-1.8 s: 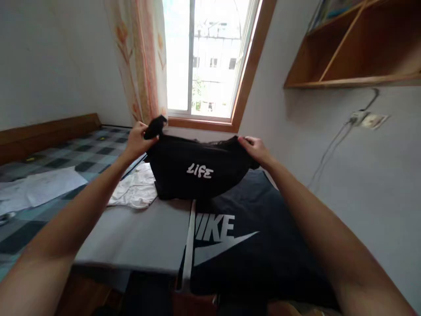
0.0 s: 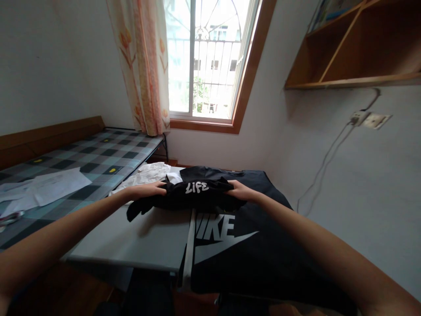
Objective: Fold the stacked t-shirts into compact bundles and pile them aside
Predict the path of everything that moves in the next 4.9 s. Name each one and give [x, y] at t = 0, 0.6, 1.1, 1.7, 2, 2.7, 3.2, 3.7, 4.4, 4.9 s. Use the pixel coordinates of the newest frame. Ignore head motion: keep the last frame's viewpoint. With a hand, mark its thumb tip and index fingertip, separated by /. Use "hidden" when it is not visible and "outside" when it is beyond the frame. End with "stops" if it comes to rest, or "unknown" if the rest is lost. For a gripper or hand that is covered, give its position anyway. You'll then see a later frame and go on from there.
black LIFE t-shirt: [191, 195] [214, 133] [243, 176] [246, 238] [247, 227] [243, 222] [241, 205] [237, 204] [234, 199] [237, 198]
left hand: [166, 197]/[170, 193] [170, 112]/[173, 105] [201, 160]/[210, 148] [209, 195]/[206, 192] [205, 183]/[204, 178] [207, 176]/[205, 177] [203, 165]/[204, 163] [201, 168]/[199, 171] [200, 165]/[198, 165] [193, 164]/[192, 162]
right hand: [221, 192]/[218, 192] [248, 124]/[248, 111] [291, 163]/[287, 158] [265, 197]/[268, 197] [281, 175]/[281, 176] [263, 180]/[259, 178] [258, 173]/[256, 172] [248, 179]/[248, 176] [243, 169]/[247, 163] [262, 171]/[264, 170]

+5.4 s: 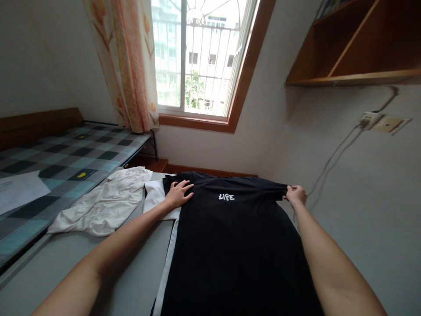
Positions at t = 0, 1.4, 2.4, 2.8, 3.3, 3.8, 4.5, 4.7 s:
black LIFE t-shirt: [232, 244] [219, 262] stops
cream t-shirt: [105, 204] [102, 203] [203, 201] [203, 201] [200, 200] [190, 204] [196, 203] [194, 201]
left hand: [193, 194]/[194, 186] [145, 180]/[136, 178] [188, 200]/[192, 188] [185, 186]/[186, 178] [174, 173]/[173, 174] [172, 164]/[172, 166] [185, 191]/[188, 193] [177, 182]/[185, 177]
right hand: [286, 187]/[286, 188] [226, 197]/[230, 190] [233, 191]/[228, 192] [222, 199]/[222, 192] stops

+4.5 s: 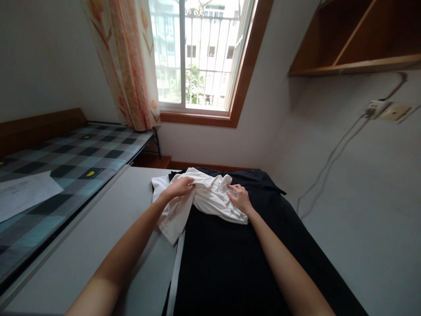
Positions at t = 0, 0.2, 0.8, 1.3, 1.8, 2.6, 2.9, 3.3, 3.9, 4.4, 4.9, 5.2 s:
left hand: [192, 185]/[195, 188] [184, 177]/[191, 172] [189, 173]/[189, 179] [187, 173]/[189, 176] [190, 170]/[187, 174] [184, 168]/[183, 170] [184, 167]/[183, 169] [182, 164]/[182, 165] [185, 167]/[184, 168] stops

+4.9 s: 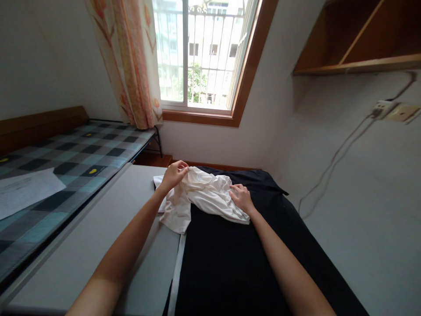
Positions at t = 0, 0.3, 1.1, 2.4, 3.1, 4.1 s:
left hand: [189, 167]/[188, 169] [189, 168]/[188, 168] [184, 171]/[185, 171] [186, 182]/[190, 174] [186, 186]/[186, 186] [178, 196]/[176, 184]
right hand: [230, 192]/[229, 187] [230, 192]/[229, 187] [231, 192]/[229, 187] [231, 192]/[228, 187] [231, 192]/[229, 187] [250, 184]/[250, 185]

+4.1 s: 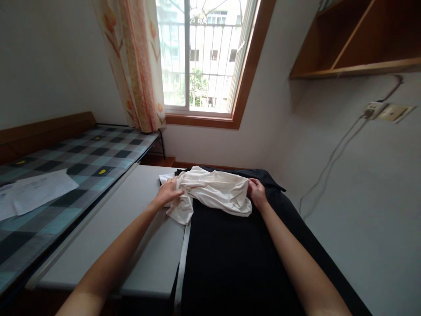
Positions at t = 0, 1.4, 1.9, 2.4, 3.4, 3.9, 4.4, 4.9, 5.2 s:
cream t-shirt: [210, 191] [248, 152] [234, 251] [229, 240] [225, 221] [232, 222] [235, 226] [234, 222] [233, 225]
left hand: [183, 192]/[181, 181] [163, 104]/[171, 114] [194, 188]/[191, 187] [199, 184]/[198, 184] [199, 168]/[194, 168] [192, 168]/[185, 168] [204, 180]/[203, 173] [205, 185]/[205, 177] [204, 185]/[205, 178]

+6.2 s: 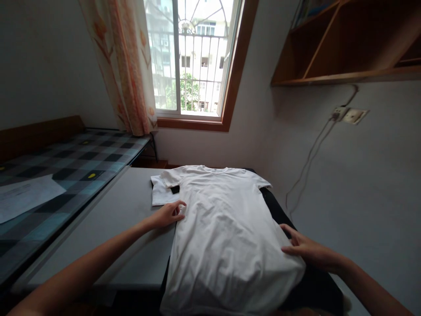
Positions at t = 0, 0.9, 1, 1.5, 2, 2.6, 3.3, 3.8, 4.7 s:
black LIFE t-shirt: [276, 211] [276, 211] [276, 211] [276, 211] [276, 211] [276, 211] [283, 221] [271, 228] [230, 215]
cream t-shirt: [227, 235] [229, 237] [229, 237] [223, 235] [223, 235] [223, 236] [220, 235] [203, 235] [169, 226]
white t-shirt: [161, 196] [161, 196] [161, 196] [161, 196] [161, 196] [158, 188] [157, 188] [289, 232] [249, 218]
left hand: [184, 216]/[186, 209] [182, 216]/[185, 213] [181, 215]/[185, 206] [202, 204]/[197, 191] [201, 207]/[195, 192] [174, 202]/[184, 191] [180, 195]/[185, 198] [165, 192]/[170, 194] [141, 186]/[143, 187]
right hand: [281, 244]/[269, 228] [292, 261]/[300, 264] [274, 235]/[274, 235] [242, 218]/[240, 205] unknown

